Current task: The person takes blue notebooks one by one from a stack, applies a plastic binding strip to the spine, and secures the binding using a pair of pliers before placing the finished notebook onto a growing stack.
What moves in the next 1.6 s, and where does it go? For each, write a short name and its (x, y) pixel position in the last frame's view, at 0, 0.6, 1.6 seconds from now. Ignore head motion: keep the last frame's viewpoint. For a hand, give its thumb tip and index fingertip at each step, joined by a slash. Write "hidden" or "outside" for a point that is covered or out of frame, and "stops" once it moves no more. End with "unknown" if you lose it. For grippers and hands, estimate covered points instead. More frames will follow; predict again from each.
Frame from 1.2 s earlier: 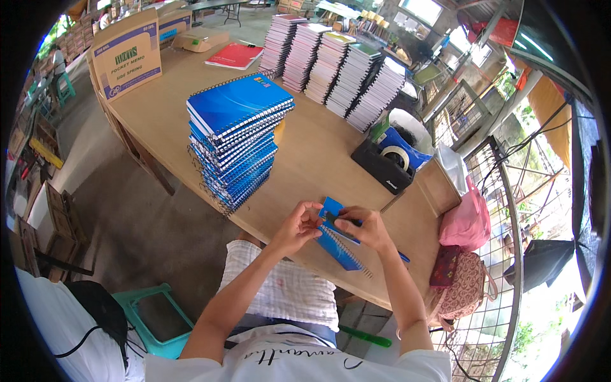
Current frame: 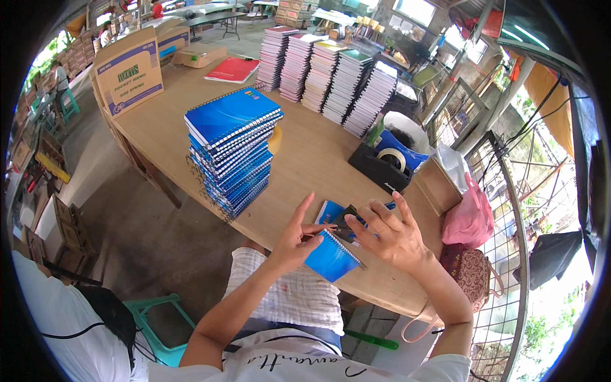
blue spiral notebook: (331, 256) (335, 260) (238, 113)
blue-handled pliers: (361, 225) (358, 241) (378, 257)
left hand: (324, 239)/(309, 194) (325, 238)/(316, 198) (175, 63)/(209, 64)
right hand: (365, 235)/(351, 218) (361, 247)/(362, 231) (340, 205)/(348, 160)

